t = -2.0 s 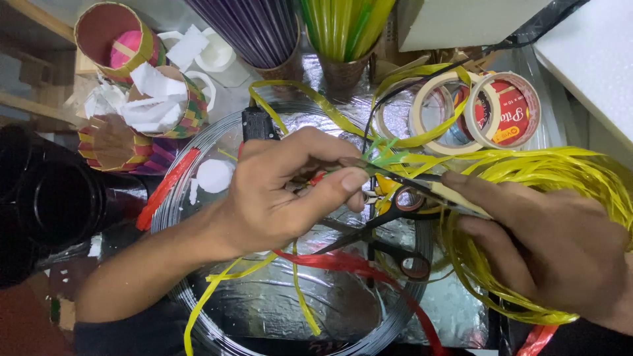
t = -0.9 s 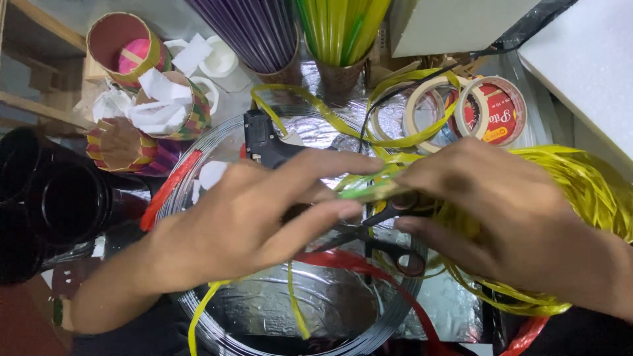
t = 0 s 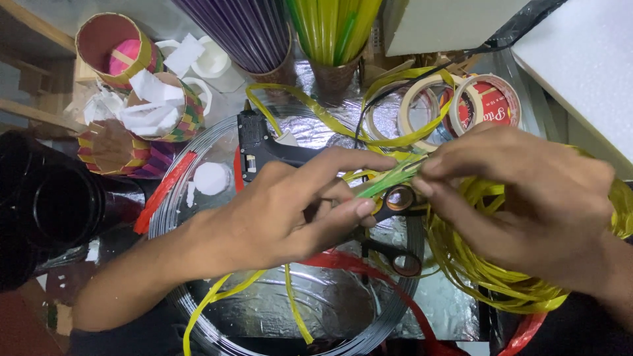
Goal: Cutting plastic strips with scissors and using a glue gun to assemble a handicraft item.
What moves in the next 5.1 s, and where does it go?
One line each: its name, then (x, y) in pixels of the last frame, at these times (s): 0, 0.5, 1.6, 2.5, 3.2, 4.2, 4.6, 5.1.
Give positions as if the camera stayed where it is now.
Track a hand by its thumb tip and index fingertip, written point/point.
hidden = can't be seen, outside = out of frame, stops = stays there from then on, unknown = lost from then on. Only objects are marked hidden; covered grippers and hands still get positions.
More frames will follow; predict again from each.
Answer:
green fringed plastic straw piece on a stem: (388, 180) (387, 173) (343, 163) (322, 149) (338, 169) (348, 174) (358, 176) (357, 177)
black scissors with red-lined handles: (364, 237) (364, 237) (349, 233) (469, 212) (461, 213) (459, 212) (449, 214) (451, 214)
left hand: (365, 210)/(383, 164) (360, 202)/(372, 168) (315, 172)/(332, 149) (261, 130)/(295, 125) (294, 152)/(308, 140) (306, 151)/(323, 142) (304, 142)/(331, 148) (297, 137)/(329, 148)
right hand: (417, 189)/(430, 177) (432, 190)/(444, 137) (398, 246)/(360, 216) (553, 260)/(504, 187) (521, 294)/(475, 208) (522, 294)/(473, 207) (510, 291)/(464, 224) (513, 295)/(465, 219)

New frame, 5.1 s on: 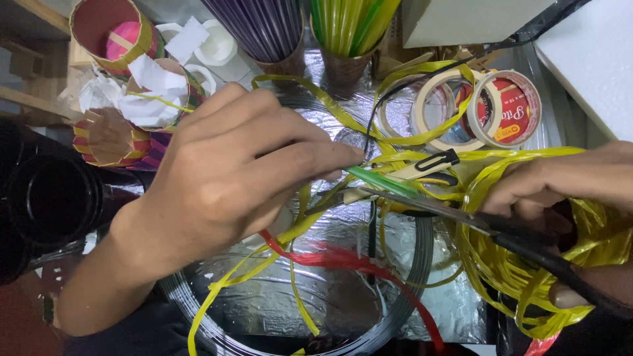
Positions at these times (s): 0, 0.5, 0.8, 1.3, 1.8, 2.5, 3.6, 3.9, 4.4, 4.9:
green fringed plastic straw piece on a stem: (380, 182) (386, 187) (386, 186) (383, 190) (386, 194) (387, 191) (388, 196) stops
black scissors with red-lined handles: (469, 219) (461, 217) (459, 216) (455, 217) (450, 219) stops
left hand: (316, 136)/(349, 148) (323, 146)/(360, 156) (326, 156)/(362, 158) (357, 174)/(355, 158) (358, 182)/(357, 165) (359, 179)/(357, 157) (364, 184)/(356, 165) (361, 187)/(354, 165) (348, 179)/(356, 172) (360, 188)/(352, 169)
right hand: (530, 305)/(481, 223) (514, 298)/(473, 226) (515, 298)/(468, 218) (516, 301)/(466, 216) (506, 298)/(459, 217) (507, 299)/(461, 218) (513, 305)/(462, 224) (511, 305)/(467, 225) (509, 306)/(463, 232) (506, 300)/(461, 223)

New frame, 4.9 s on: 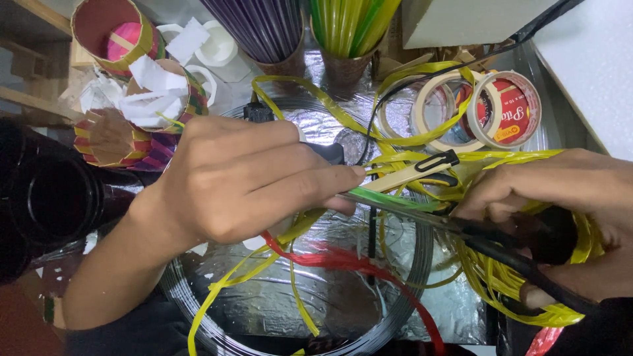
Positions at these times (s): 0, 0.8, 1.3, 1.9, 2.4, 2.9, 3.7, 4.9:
left hand: (359, 189)/(351, 170) (361, 191)/(344, 166) (360, 189)/(345, 168) (360, 187)/(349, 164) (359, 194)/(348, 170) (358, 190)/(346, 170) (359, 197)/(344, 176) (345, 180)/(348, 178)

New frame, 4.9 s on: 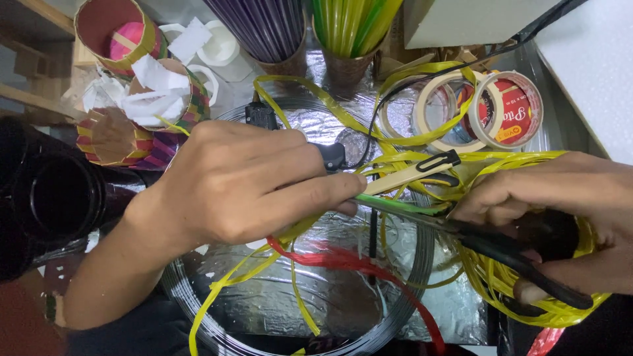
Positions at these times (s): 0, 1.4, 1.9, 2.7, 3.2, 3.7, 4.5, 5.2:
green fringed plastic straw piece on a stem: (388, 204) (389, 207) (393, 213) (392, 213) (395, 218) (394, 219) (363, 191) (386, 197)
black scissors with red-lined handles: (442, 225) (441, 227) (439, 231) (436, 229) (437, 234) (436, 235) (450, 241) (379, 223)
left hand: (347, 179)/(351, 177) (349, 177)/(348, 180) (354, 180)/(355, 180) (354, 179)/(349, 185) (350, 180)/(361, 186) (349, 183)/(358, 189) (356, 190)/(343, 171) (351, 237)/(340, 200)
right hand: (498, 298)/(457, 225) (489, 289)/(451, 224) (494, 303)/(453, 233) (499, 295)/(453, 223) (498, 305)/(458, 243) (495, 293)/(454, 231) (508, 327)/(472, 232) (432, 243)/(410, 250)

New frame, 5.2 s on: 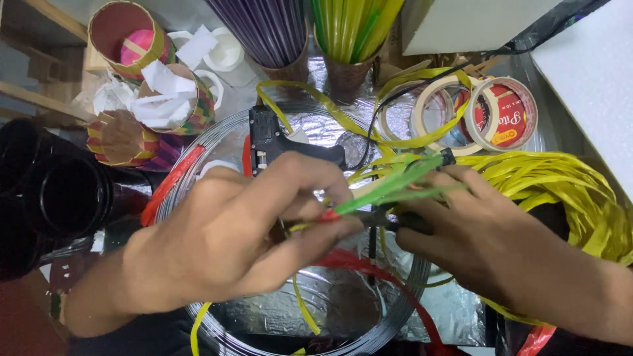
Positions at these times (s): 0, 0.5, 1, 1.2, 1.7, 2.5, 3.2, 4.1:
green fringed plastic straw piece on a stem: (381, 190) (399, 185) (406, 181) (407, 181) (407, 184) (438, 195) (432, 191) (416, 182)
black scissors with red-lined handles: (376, 219) (411, 223) stops
left hand: (348, 227)/(338, 192) (380, 228)/(379, 200) (393, 229)/(390, 205) (394, 232)/(389, 205) (397, 231)/(393, 207) (409, 228)/(418, 215) (405, 222)/(414, 213) (395, 213)/(401, 209)
right hand: (428, 240)/(407, 246) (450, 211)/(498, 125) (430, 193)/(448, 156) (430, 193)/(469, 148) (412, 207)/(428, 190) (452, 207)/(461, 190) (465, 182)/(472, 178) (438, 188)/(465, 179)

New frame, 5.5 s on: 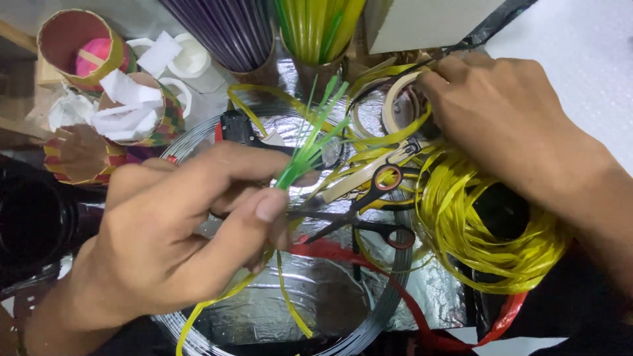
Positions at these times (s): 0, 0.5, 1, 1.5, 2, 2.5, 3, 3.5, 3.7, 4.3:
green fringed plastic straw piece on a stem: (305, 158) (322, 161) (344, 176) (336, 165) (323, 134) (331, 96) (320, 97) (365, 168) (367, 167) (386, 174)
black scissors with red-lined handles: (349, 217) (349, 217) (349, 207) (348, 206) (380, 180) (442, 196) (500, 172) hidden (479, 228) hidden
left hand: (274, 197)/(294, 177) (293, 195)/(304, 170) (309, 210)/(318, 179) (316, 190)/(324, 165) (310, 162)/(314, 145) (314, 141)/(327, 124) (285, 149)/(309, 93) (340, 195)/(366, 144) (344, 192)/(370, 152) (354, 210)/(380, 192)
right hand: (456, 102)/(442, 85) (444, 182)/(428, 183) (403, 215)/(384, 204) (378, 220)/(359, 204) (406, 202)/(401, 185) (434, 198)/(430, 179) (459, 169)/(441, 131) (434, 203)/(408, 191) (437, 212)/(400, 196) (426, 236)/(409, 219)

